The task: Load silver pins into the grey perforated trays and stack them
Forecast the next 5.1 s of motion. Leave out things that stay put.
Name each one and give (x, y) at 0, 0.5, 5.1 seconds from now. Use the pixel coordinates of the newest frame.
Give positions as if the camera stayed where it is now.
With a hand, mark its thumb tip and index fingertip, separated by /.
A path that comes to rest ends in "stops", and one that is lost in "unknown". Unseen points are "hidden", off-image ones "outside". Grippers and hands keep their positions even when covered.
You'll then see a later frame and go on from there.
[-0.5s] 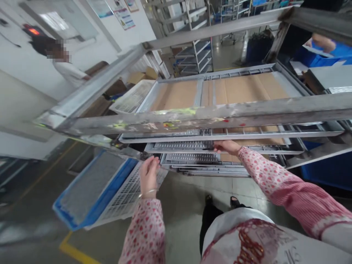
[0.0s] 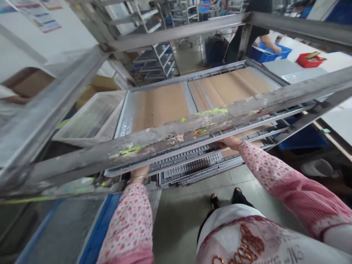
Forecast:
grey perforated tray with brown backing: (186, 155) (198, 161) outside
right hand: (213, 141)/(220, 142) (239, 142)/(238, 144) outside

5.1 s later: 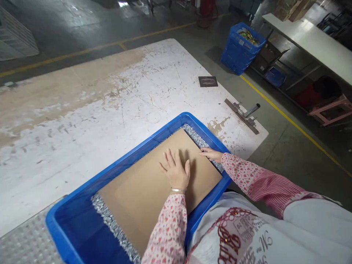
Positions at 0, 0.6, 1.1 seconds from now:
grey perforated tray with brown backing: (157, 187) (163, 185) (170, 187)
left hand: (188, 162)/(180, 154) (184, 186)/(175, 176) (123, 250)/(117, 253)
right hand: (197, 156)/(196, 155) (199, 176)/(197, 178) (204, 173)/(201, 175)

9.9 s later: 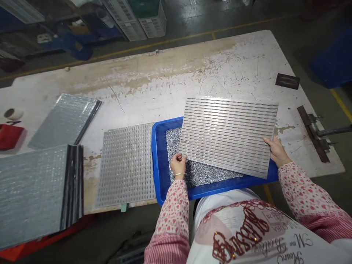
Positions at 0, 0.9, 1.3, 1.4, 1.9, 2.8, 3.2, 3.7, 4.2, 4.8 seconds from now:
grey perforated tray with brown backing: (228, 136) (235, 129) (238, 123) (234, 121) (188, 153) (127, 168) (128, 168) (126, 168) (132, 165) (132, 165)
left hand: (186, 156)/(181, 155) (180, 159)/(179, 158) (184, 164)/(181, 163) (181, 165)/(177, 163) (121, 196)/(123, 188) (126, 206)/(127, 211) (132, 202)/(136, 208) (139, 183)/(132, 173) (134, 185)/(126, 177) outside
right hand: (264, 138)/(263, 133) (270, 136)/(271, 132) (274, 136)/(275, 131) (273, 136)/(273, 131) (220, 143)/(221, 137) (162, 166)/(166, 163) (168, 172)/(173, 168) (161, 187)/(167, 183) (166, 199)/(166, 199) (177, 255)/(179, 242)

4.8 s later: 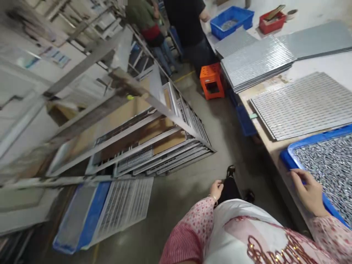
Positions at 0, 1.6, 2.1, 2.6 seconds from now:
grey perforated tray with brown backing: (135, 159) (110, 164) (120, 167) (132, 169)
right hand: (291, 174)/(290, 172) (136, 156)/(139, 155) (147, 156)/(148, 159) (161, 168)/(159, 168)

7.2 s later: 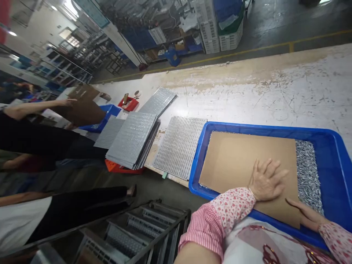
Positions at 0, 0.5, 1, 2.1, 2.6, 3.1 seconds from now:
grey perforated tray with brown backing: (250, 170) (248, 161) (253, 163) (261, 156) (274, 135) (270, 191)
left hand: (282, 189)/(281, 171) (283, 189)/(285, 175) (244, 163)/(238, 154) (216, 158)/(214, 157) (219, 156)/(211, 150) (209, 139)/(212, 138)
right hand: (286, 200)/(274, 192) (290, 192)/(278, 188) (295, 187)/(288, 183) (318, 185)/(312, 180) (330, 186)/(332, 177) outside/(348, 157)

